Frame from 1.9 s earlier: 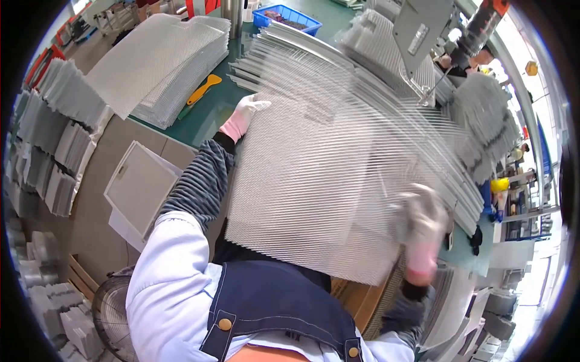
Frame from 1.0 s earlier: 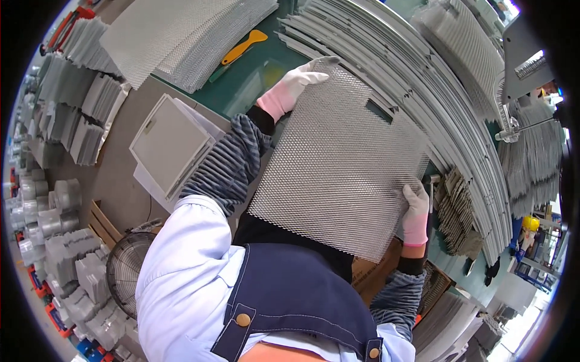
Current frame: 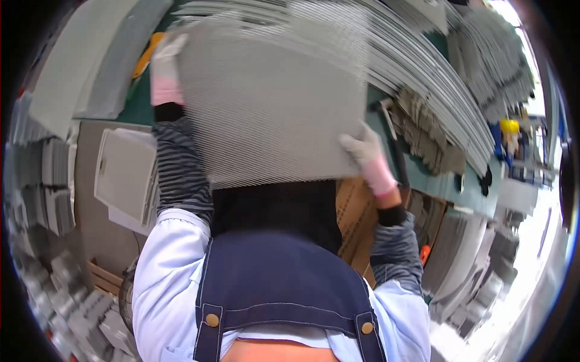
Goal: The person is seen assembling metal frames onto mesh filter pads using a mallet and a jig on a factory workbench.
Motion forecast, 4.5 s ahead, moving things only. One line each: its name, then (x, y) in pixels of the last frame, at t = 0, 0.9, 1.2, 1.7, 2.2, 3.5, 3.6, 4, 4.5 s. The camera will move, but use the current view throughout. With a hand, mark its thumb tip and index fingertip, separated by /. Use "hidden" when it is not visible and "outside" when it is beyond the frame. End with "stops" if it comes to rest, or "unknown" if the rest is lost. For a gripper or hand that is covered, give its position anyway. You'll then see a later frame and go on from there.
silver mesh filter pad: (272, 104) (302, 198) (315, 190) (306, 165) (294, 168) (283, 177) (283, 177) (277, 174) (288, 162)
olive-gray plastic latch plate: hidden hidden hidden hidden hidden (314, 92) (313, 97) (306, 108) (313, 101)
left hand: (177, 37)/(179, 28) (186, 84)/(185, 40) (304, 134)/(311, 121) (314, 117)/(309, 108) (306, 121)/(317, 89) (288, 103)/(286, 95) (286, 104)/(285, 97) (286, 98)/(291, 91) (227, 71)/(213, 49)
right hand: (341, 130)/(345, 115) (377, 152)/(373, 142) (366, 148)/(360, 138) (438, 148)/(438, 129) (469, 136)/(472, 129) (324, 95)/(315, 87) (323, 97)/(314, 90) (307, 127)/(310, 101) (306, 115)/(314, 85)

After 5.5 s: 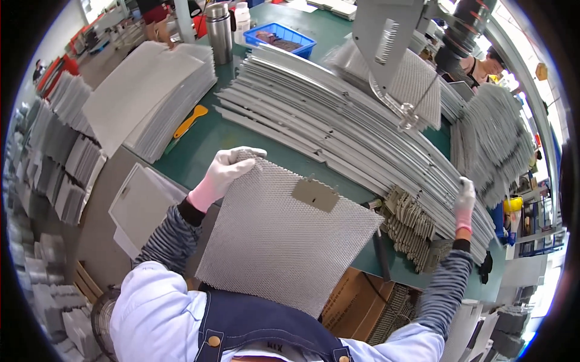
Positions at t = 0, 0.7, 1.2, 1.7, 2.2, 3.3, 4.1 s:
silver mesh filter pad: (279, 235) (279, 247) (288, 263) (248, 272) (238, 271) (275, 294) (288, 293)
olive-gray plastic latch plate: (315, 195) (328, 205) (351, 237) (314, 241) (296, 248) (286, 267) (280, 259)
aluminum frame strip: hidden (365, 173) (393, 135) (231, 171) (256, 207) (295, 246) (298, 240)
left hand: (252, 162)/(263, 153) (270, 166)/(281, 155) (275, 192)/(291, 160) (220, 191)/(236, 168) (193, 204)/(213, 184) (149, 193)/(157, 184) (162, 173)/(173, 162)
right hand: (460, 185)/(459, 179) (462, 229)/(457, 224) (467, 229)/(450, 207) (262, 191)/(255, 174) (311, 233)/(310, 215) (367, 284)/(359, 267) (390, 289)/(393, 280)

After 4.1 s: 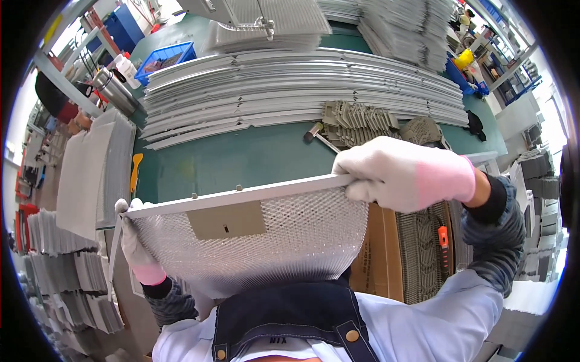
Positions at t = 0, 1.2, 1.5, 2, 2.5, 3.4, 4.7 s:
silver mesh filter pad: (254, 249) (239, 261) (247, 256) (254, 243) (244, 244) (229, 250) (255, 227)
olive-gray plastic latch plate: (227, 222) (240, 232) (244, 231) (227, 211) (241, 206) (254, 196) (262, 167)
aluminum frame strip: (231, 197) (233, 210) (240, 209) (231, 188) (234, 185) (210, 176) (230, 156)
left hand: (123, 215)/(126, 203) (120, 235)/(126, 223) (122, 236)/(123, 218) (120, 217)/(125, 199) (129, 209)/(133, 194) (152, 204)/(157, 183) (214, 264)/(220, 254)
right hand: (351, 193)/(352, 182) (306, 206)/(294, 197) (323, 211)/(298, 191) (345, 181)/(335, 170) (344, 187)/(333, 175) (273, 193)/(243, 157) (258, 159)/(249, 150)

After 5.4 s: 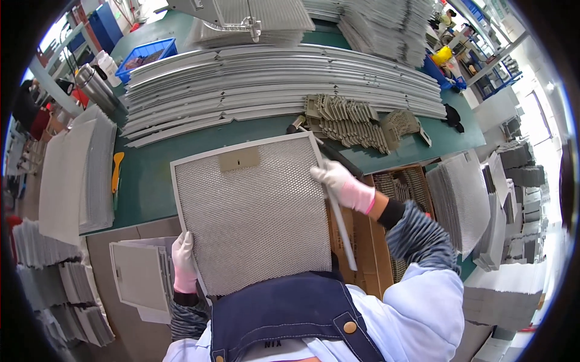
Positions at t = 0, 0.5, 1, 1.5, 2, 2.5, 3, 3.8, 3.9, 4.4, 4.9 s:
silver mesh filter pad: (254, 215) (239, 217) (111, 102) (212, 240) (224, 239) (228, 234) (231, 231) (235, 186) (236, 184) (154, 145) (189, 134)
olive-gray plastic latch plate: (239, 160) (216, 163) hidden (144, 279) (153, 274) (160, 269) (163, 260) (185, 183) (180, 172) (167, 210) (197, 203)
aluminum frame strip: (241, 147) (215, 149) outside (200, 155) (248, 158) (245, 155) (254, 156) (234, 118) (235, 114) (234, 160) (279, 146)
left hand: (188, 232)/(199, 228) (201, 287)/(199, 274) (180, 208)/(186, 204) (153, 182)/(148, 158) (223, 183)/(217, 172) (228, 173)/(207, 163) (246, 171)/(230, 163) (258, 254)/(270, 241) (250, 248)/(261, 233) (74, 195)/(67, 169) (91, 156)/(93, 135)
right hand: (310, 167)/(306, 169) (313, 246)/(315, 247) outside (275, 156)/(278, 157) (278, 173)/(266, 165) (276, 161)/(262, 152) (285, 161)/(261, 140) (303, 122)/(305, 122) (300, 113)/(302, 112) (285, 62)/(267, 44) (332, 64)/(328, 42)

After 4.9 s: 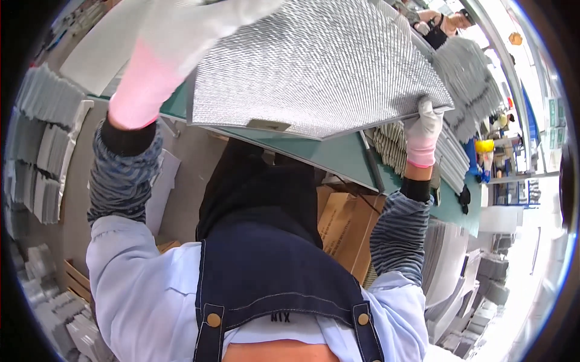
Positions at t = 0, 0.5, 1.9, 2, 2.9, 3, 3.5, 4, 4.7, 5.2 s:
silver mesh filter pad: (308, 68) (319, 69) (272, 153) (275, 153) (283, 157) (285, 157) (306, 164) (272, 162) (289, 131) (274, 66)
olive-gray plastic latch plate: (269, 125) (270, 121) (238, 228) (240, 227) (273, 224) (276, 223) (289, 219) (258, 226) (253, 190) (185, 62)
aluminum frame strip: (372, 125) (377, 123) (330, 85) (348, 93) (334, 103) (335, 105) (360, 119) (342, 112) (328, 61) (284, 28)
left hand: (276, 6)/outside (295, 16)/outside (266, 81)/(292, 65) (288, 86)/(312, 73) (307, 109)/(302, 103) (309, 108)/(305, 103) (341, 122)/(329, 119) (315, 132)/(316, 103) (198, 141)/(199, 151) outside
right hand: (422, 98)/(426, 82) (422, 115)/(425, 102) (422, 121)/(407, 107) (418, 119)/(401, 109) (363, 131)/(388, 110) (365, 132)/(388, 112) (390, 145)/(406, 130) (362, 132)/(375, 118) (397, 91)/(379, 83) (430, 99)/(419, 93)

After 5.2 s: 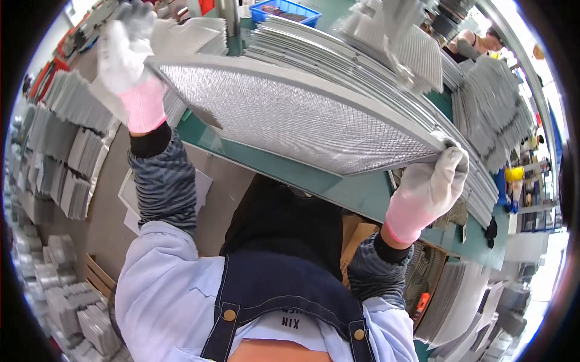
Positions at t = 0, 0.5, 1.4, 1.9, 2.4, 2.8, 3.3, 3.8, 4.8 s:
silver mesh filter pad: (295, 122) (291, 68) (297, 65) (285, 66) (285, 65) (284, 65) (283, 64) (277, 62) (276, 61)
olive-gray plastic latch plate: (207, 117) (252, 57) (242, 47) (242, 50) (238, 49) (237, 49) (230, 48) (224, 50) (216, 46)
aluminum frame strip: (304, 80) (307, 20) (316, 21) (309, 26) (305, 25) (302, 26) (302, 26) (295, 23) (287, 24)
black-handled mallet with yellow tip: (416, 226) (416, 226) (446, 148) (401, 150) (421, 140) (454, 90) (464, 125) (381, 143) (376, 195)
left hand: (126, 32)/(140, 15) (398, 120)/(412, 68) (394, 112)/(404, 69) (379, 107)/(380, 60) (388, 104)/(378, 66) (390, 97)/(381, 72) (390, 101)/(385, 68) (389, 95)/(378, 56) (386, 98)/(380, 67)
right hand: (456, 148)/(446, 140) (408, 132)/(405, 116) (435, 125)/(432, 110) (416, 139)/(412, 128) (414, 132)/(412, 115) (454, 93)/(434, 70) (454, 111)/(443, 102) (402, 114)/(385, 124) (393, 144)/(398, 148)

